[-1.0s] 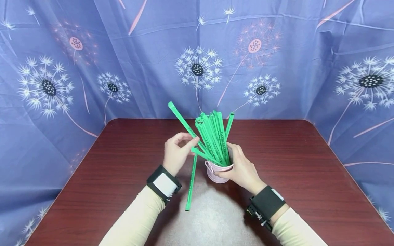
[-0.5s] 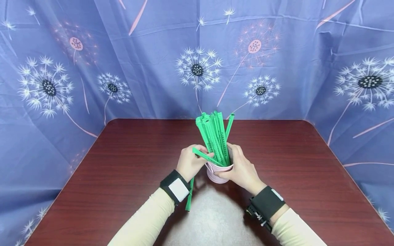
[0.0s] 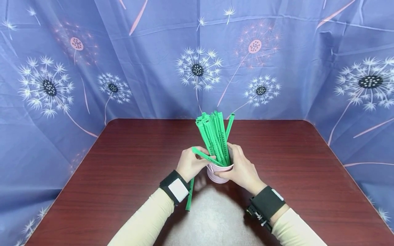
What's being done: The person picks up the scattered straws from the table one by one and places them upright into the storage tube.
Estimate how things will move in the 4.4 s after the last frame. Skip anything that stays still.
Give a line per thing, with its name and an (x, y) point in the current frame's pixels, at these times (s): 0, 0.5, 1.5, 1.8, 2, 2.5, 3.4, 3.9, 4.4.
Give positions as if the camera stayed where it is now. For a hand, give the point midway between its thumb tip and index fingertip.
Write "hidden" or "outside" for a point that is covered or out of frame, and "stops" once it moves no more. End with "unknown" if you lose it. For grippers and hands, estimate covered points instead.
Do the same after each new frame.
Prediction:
green wrapped straw: (192, 183) (192, 183) (188, 176) (188, 176) (189, 176) (187, 170) (194, 132) hidden hidden
left hand: (214, 157) (203, 164) (191, 173) (194, 171) (193, 174) (190, 166) (199, 137) (209, 154) (212, 156)

